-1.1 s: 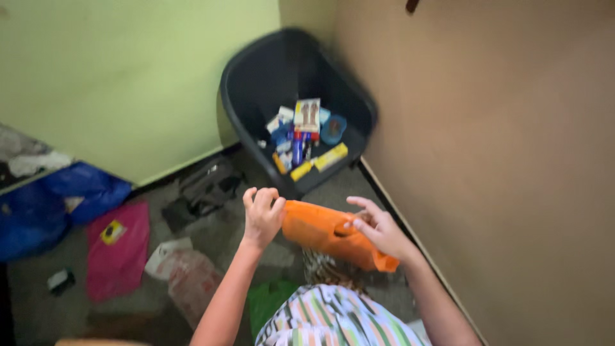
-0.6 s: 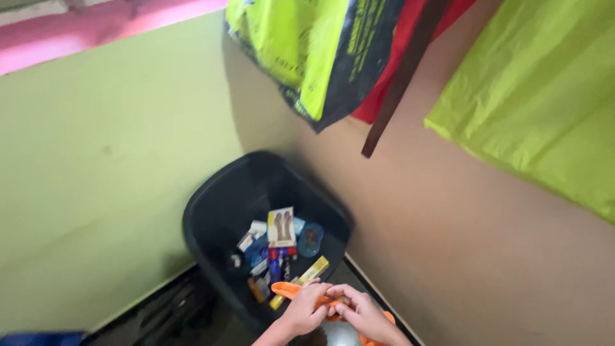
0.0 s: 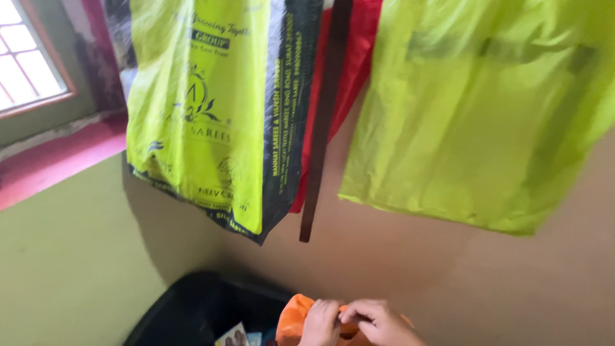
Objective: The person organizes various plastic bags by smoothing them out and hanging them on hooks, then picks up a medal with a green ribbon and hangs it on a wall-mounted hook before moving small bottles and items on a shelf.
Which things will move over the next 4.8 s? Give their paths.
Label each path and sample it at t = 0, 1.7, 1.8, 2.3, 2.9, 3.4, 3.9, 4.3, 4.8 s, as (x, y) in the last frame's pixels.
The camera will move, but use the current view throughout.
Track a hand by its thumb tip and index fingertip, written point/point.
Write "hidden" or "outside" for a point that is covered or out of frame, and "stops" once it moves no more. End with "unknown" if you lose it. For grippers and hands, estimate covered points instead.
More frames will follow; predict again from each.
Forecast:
orange plastic bag: (322, 325) hidden hidden hidden (437, 46) (430, 66) (424, 72) (415, 81) (417, 121)

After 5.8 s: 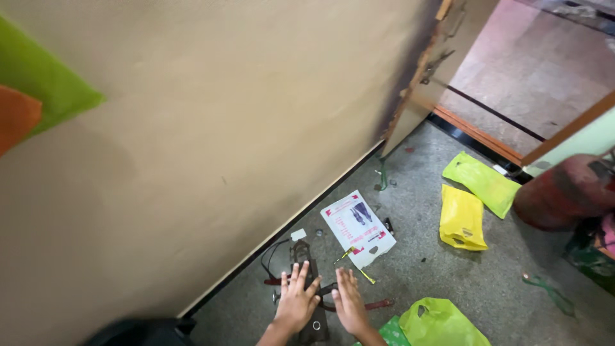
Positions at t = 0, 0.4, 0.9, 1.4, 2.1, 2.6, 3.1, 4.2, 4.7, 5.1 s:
left hand: (318, 297)/(319, 276) (324, 293)/(328, 276) (324, 305)/(332, 291) (330, 305)/(338, 291) outside/(374, 336) outside outside/(458, 342) (572, 250)/(577, 247) outside outside
right hand: (333, 290)/(338, 267) (338, 297)/(345, 279) (349, 301)/(357, 289) (359, 321)/(369, 308) outside outside outside (610, 291)/outside outside outside

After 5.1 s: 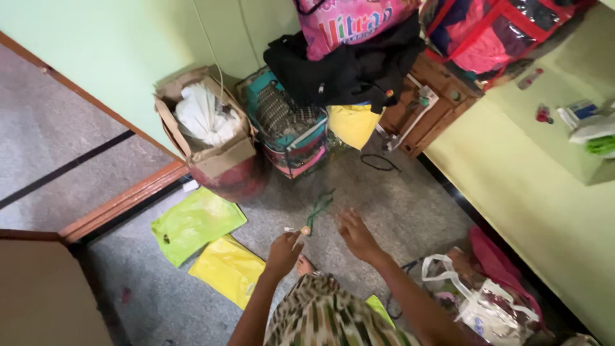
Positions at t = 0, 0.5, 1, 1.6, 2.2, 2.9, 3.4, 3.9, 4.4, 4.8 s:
gold medal with green ribbon: (317, 210) (317, 210) (317, 210) (317, 210) (317, 210) (317, 210) (317, 210) (313, 215) (327, 233) (354, 226)
left hand: (302, 246)/(299, 234) (297, 207)/(289, 199) (345, 205)/(332, 205) (407, 210)/(394, 218) (398, 187)/(389, 192) (366, 200)/(359, 193) (341, 226)/(338, 219) (328, 227)/(325, 221) (341, 219)/(342, 230) (353, 230)/(343, 247)
right hand: (340, 230)/(339, 216) (316, 181)/(309, 175) (337, 173)/(327, 176) (380, 192)/(369, 197) (380, 164)/(371, 170) (358, 170)/(352, 173) (333, 193)/(328, 193) (321, 215)/(313, 217) (326, 217)/(323, 219) (354, 230)/(349, 237)

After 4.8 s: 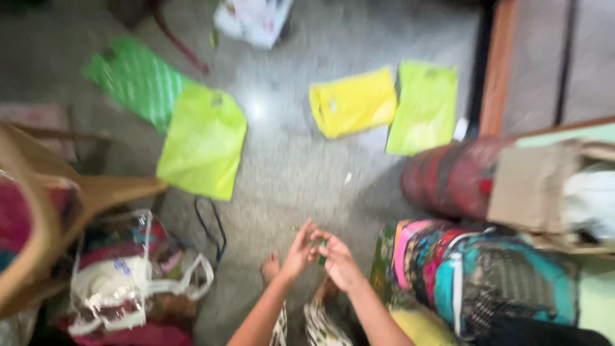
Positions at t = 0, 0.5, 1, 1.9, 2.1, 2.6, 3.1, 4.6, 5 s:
gold medal with green ribbon: (320, 250) (310, 288) (317, 225) outside outside outside outside outside outside
left hand: (315, 244)/(308, 219) (304, 299)/(309, 280) (291, 224)/(302, 219) (360, 26)/(352, 26) outside outside outside outside outside
right hand: (322, 248)/(318, 236) (319, 296)/(317, 249) (341, 225)/(348, 201) outside outside outside outside outside outside

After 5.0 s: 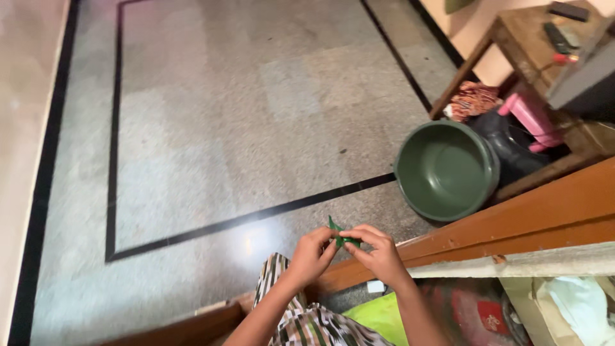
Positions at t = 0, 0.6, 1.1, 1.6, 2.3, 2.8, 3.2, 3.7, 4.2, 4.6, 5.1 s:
gold medal with green ribbon: (341, 237) (380, 163) (396, 97) (424, 79) (493, 68) (537, 67) (527, 43) outside outside outside outside
left hand: (336, 243)/(338, 235) (374, 139)/(378, 138) (397, 84)/(401, 82) (431, 56)/(435, 53) (508, 49)/(507, 52) (556, 37)/(558, 41) outside outside outside outside outside
right hand: (347, 245)/(343, 234) (382, 140)/(382, 133) (402, 80)/(405, 73) (437, 50)/(442, 44) (507, 52)/(517, 45) (539, 37)/(547, 32) (567, 27)/(586, 18) outside outside outside outside

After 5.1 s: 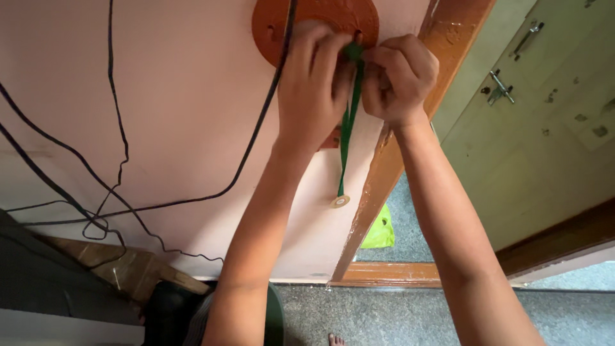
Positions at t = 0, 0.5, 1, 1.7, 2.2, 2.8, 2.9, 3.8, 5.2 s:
gold medal with green ribbon: (349, 125) (338, 162) (338, 162) (338, 162) (338, 162) (338, 162) (338, 162) hidden hidden
left hand: (344, 62)/(344, 38) (336, 166)/(342, 152) (312, 260)/(315, 245) (346, 316)/(346, 290) (431, 333)/(434, 308) (488, 328)/(490, 305) (485, 319)/(486, 296) (480, 223)/(481, 207) (507, 176)/(501, 162)
right hand: (378, 58)/(370, 54) (374, 103)/(368, 99) (360, 203)/(365, 211) (381, 303)/(379, 290) (484, 341)/(478, 328) (533, 339)/(525, 324) (530, 331)/(522, 316) (513, 234)/(508, 225) (554, 165)/(543, 160)

